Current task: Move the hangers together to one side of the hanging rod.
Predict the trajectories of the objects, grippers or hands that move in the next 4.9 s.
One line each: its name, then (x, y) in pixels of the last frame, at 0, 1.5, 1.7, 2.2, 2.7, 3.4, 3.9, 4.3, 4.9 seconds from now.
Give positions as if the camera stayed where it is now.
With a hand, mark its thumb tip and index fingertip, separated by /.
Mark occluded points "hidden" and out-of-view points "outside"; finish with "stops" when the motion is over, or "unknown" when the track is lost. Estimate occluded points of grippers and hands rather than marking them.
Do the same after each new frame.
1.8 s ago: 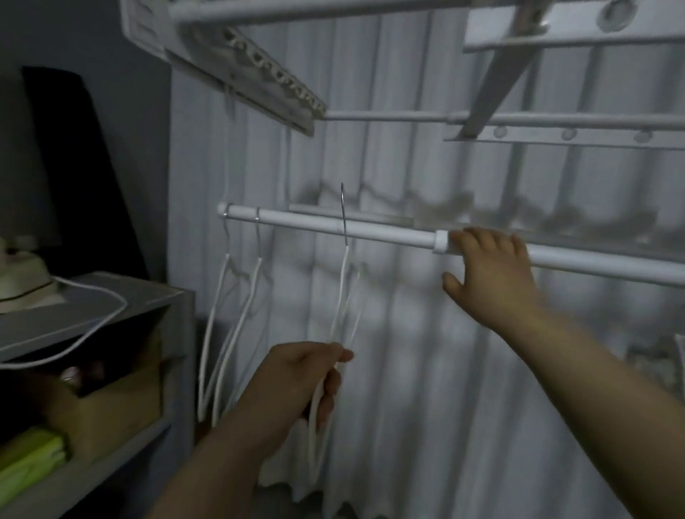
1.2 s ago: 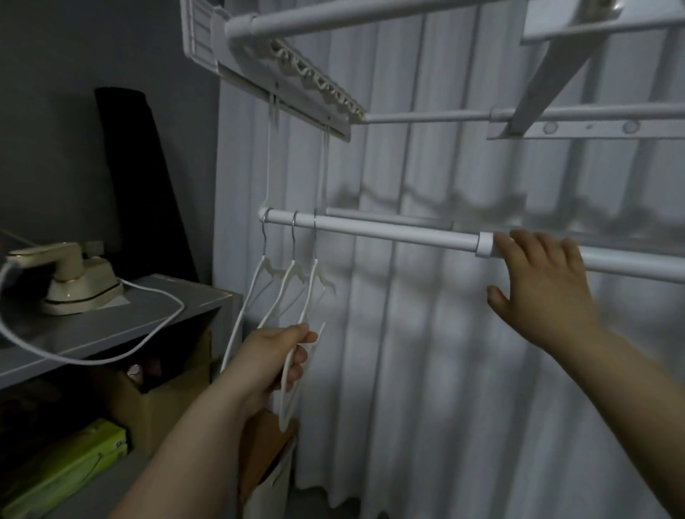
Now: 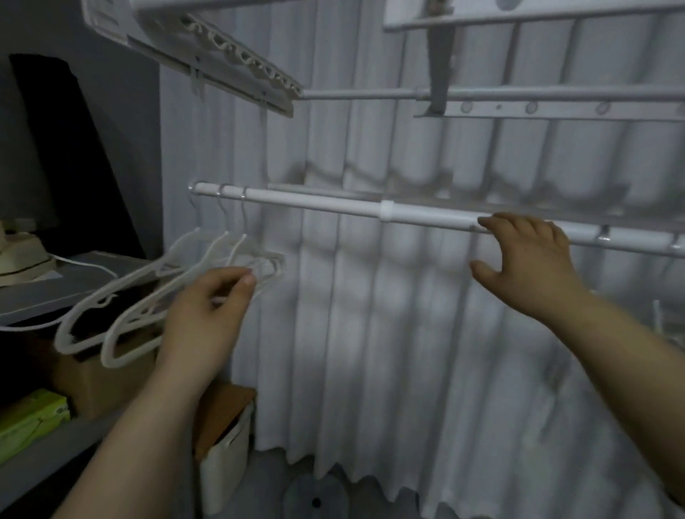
white plastic hanger: (227, 280) (227, 280) (227, 280) (227, 280) (227, 280) (227, 280) (228, 287) (245, 295) (223, 295)
white plastic hanger: (177, 291) (177, 291) (177, 291) (177, 291) (177, 291) (177, 291) (177, 291) (177, 291) (187, 276)
white plastic hanger: hidden (618, 368) (463, 347) (239, 290) (208, 279) (176, 274) stops
left hand: (247, 271)/(252, 261) (486, 346)/(522, 350) (398, 337)/(424, 339) (252, 310)/(263, 316) (238, 299)/(245, 304) (226, 267)/(229, 261) (200, 286)/(205, 282) (213, 284)/(224, 291) (167, 274)/(167, 270)
right hand: (467, 260)/(476, 211) (627, 340)/(650, 281) (553, 286)/(572, 237) (361, 245)/(374, 198) (332, 235)/(340, 192) (323, 237)/(329, 198) (336, 250)/(340, 208) (328, 237)/(330, 194) (339, 250)/(339, 204)

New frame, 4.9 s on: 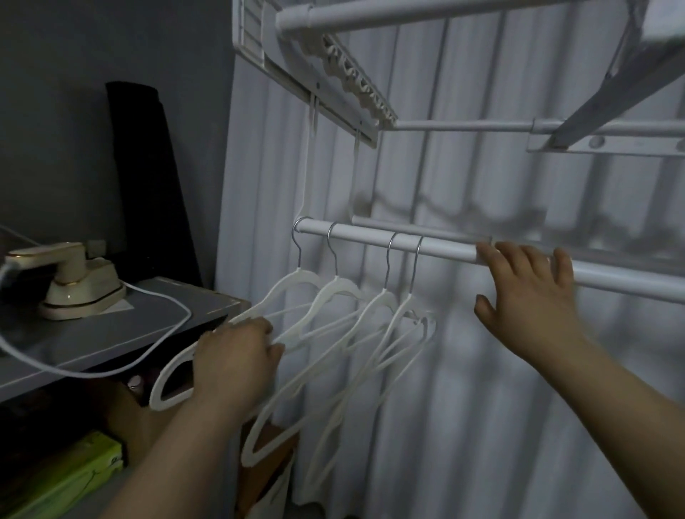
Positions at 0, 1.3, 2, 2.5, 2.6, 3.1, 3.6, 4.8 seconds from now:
white plastic hanger: (342, 358) (342, 358) (411, 378) (421, 375) (412, 372) (364, 365) (354, 362) (378, 373)
white plastic hanger: (380, 369) (380, 369) (380, 369) (380, 369) (380, 369) (421, 392) (419, 386) (445, 397)
left hand: (282, 330)/(276, 322) (400, 378)/(375, 338) (407, 423)/(433, 410) (407, 396)/(420, 380) (397, 393)/(415, 378) (351, 378)/(361, 359) (332, 374)/(341, 351) (364, 398)/(369, 368)
right hand: (484, 310)/(492, 254) (492, 318)/(497, 262) (502, 311)/(502, 257) (507, 312)/(510, 267) (499, 321)/(503, 299) (398, 338)/(416, 323) (408, 336)/(416, 313) (442, 349)/(454, 325)

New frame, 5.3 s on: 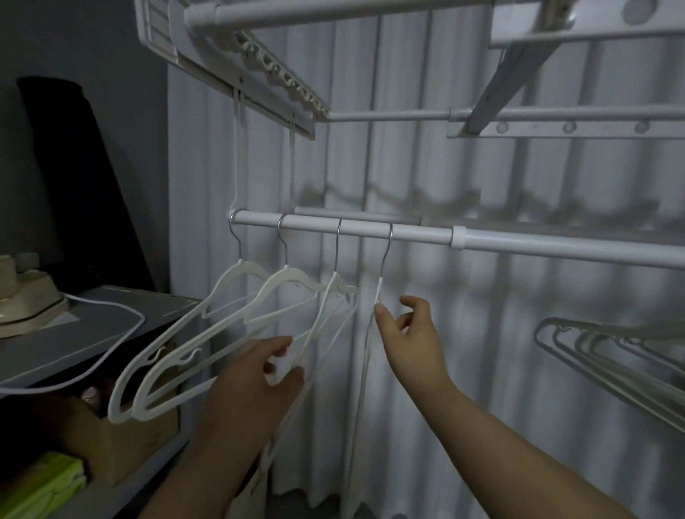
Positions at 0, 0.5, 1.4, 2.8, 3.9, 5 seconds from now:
white plastic hanger: (368, 358) (368, 358) (368, 358) (368, 358) (368, 358) (386, 347)
white plastic hanger: hidden outside outside (484, 369) (448, 367) (448, 367)
left hand: (296, 361)/(294, 330) (594, 367)/(613, 373) outside (475, 390)/(505, 391) (358, 343)/(341, 316) (367, 350)/(367, 354)
right hand: (378, 301)/(395, 290) outside/(684, 281) outside (622, 297)/(626, 244) (544, 288)/(544, 240) (543, 290)/(546, 241)

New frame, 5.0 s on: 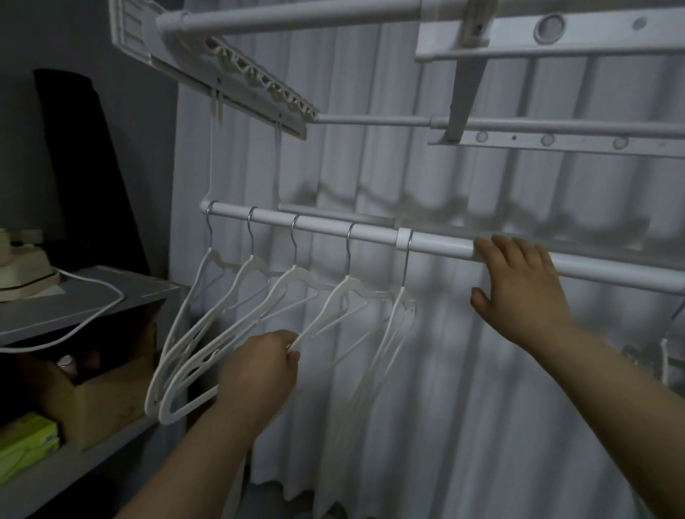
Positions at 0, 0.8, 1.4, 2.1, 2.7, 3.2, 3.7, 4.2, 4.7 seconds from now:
white plastic hanger: (257, 326) (273, 321) (276, 323) (257, 318) stops
white plastic hanger: (319, 337) (300, 333) stops
white plastic hanger: outside outside outside outside outside (551, 397) (456, 372) (444, 369) (447, 376)
left hand: (295, 337)/(299, 341) (256, 313)/(260, 310) (260, 310)/(260, 305) (452, 330)/(473, 341) outside (537, 429)/(544, 446) (427, 397)/(430, 410) (416, 388)/(421, 404) (511, 387)/(467, 338)
right hand: (478, 294)/(484, 247) (482, 302)/(490, 250) (485, 306)/(493, 253) (670, 297)/(676, 243) outside (681, 311)/(658, 258) (575, 296)/(566, 249) (574, 295)/(568, 245) (642, 299)/(645, 241)

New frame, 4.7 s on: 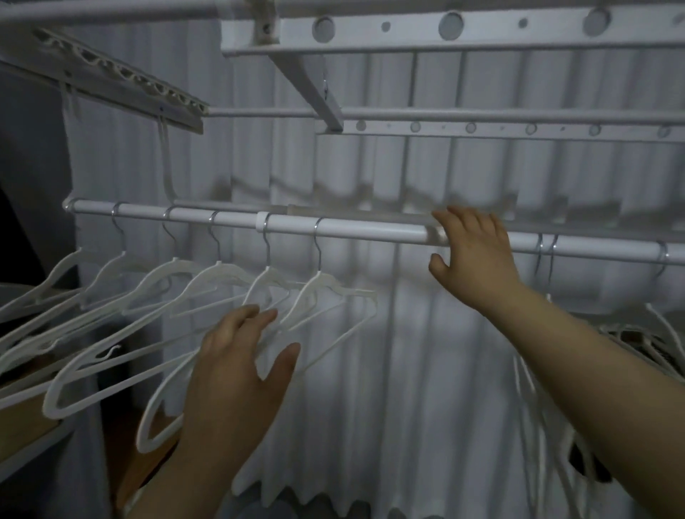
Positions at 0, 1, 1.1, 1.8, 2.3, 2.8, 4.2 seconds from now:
white plastic hanger: (530, 391) (521, 355) (516, 354) (382, 338) (359, 340) (371, 351) (371, 351)
white plastic hanger: (551, 396) (551, 396) (551, 396) (551, 396) (551, 396) (551, 396) (520, 350)
left hand: (303, 333)/(279, 299) (533, 394)/(535, 385) (509, 389)/(533, 414) (357, 364)/(364, 378) (325, 362)/(335, 376) (381, 341)/(359, 324) (504, 364)/(503, 339)
right hand: (430, 254)/(433, 207) (548, 267)/(548, 226) (549, 268)/(548, 226) (469, 268)/(461, 235) (462, 264)/(454, 230) (483, 253)/(486, 221) (582, 267)/(572, 227)

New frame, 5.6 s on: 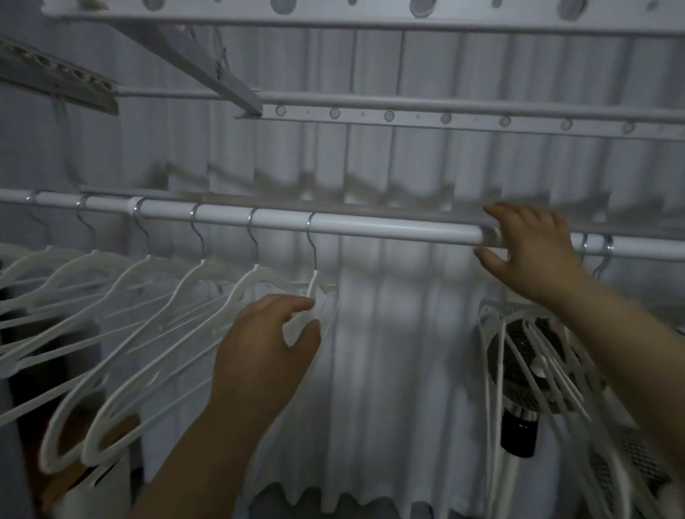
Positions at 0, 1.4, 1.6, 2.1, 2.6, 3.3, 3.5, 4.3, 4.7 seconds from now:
white plastic hanger: (495, 375) (396, 333) (378, 334) (354, 330) (352, 342) hidden hidden (381, 360) (381, 360)
white plastic hanger: (541, 369) (541, 369) (541, 369) (541, 369) (541, 369) (541, 369) (556, 365) (459, 356) (434, 350)
left hand: (314, 313)/(314, 289) (376, 353)/(377, 354) (350, 352)/(355, 347) (323, 348)/(329, 352) (318, 357)/(326, 368) (532, 359)/(503, 341) (541, 370)/(526, 359) (432, 369)/(445, 384) (402, 364)/(423, 378)
right hand: (470, 253)/(487, 219) (482, 256)/(485, 220) (466, 254)/(462, 229) (464, 248)/(461, 212) (464, 252)/(465, 210) (573, 250)/(575, 209) (578, 259)/(571, 226) (540, 256)/(530, 227) (538, 248)/(526, 217)

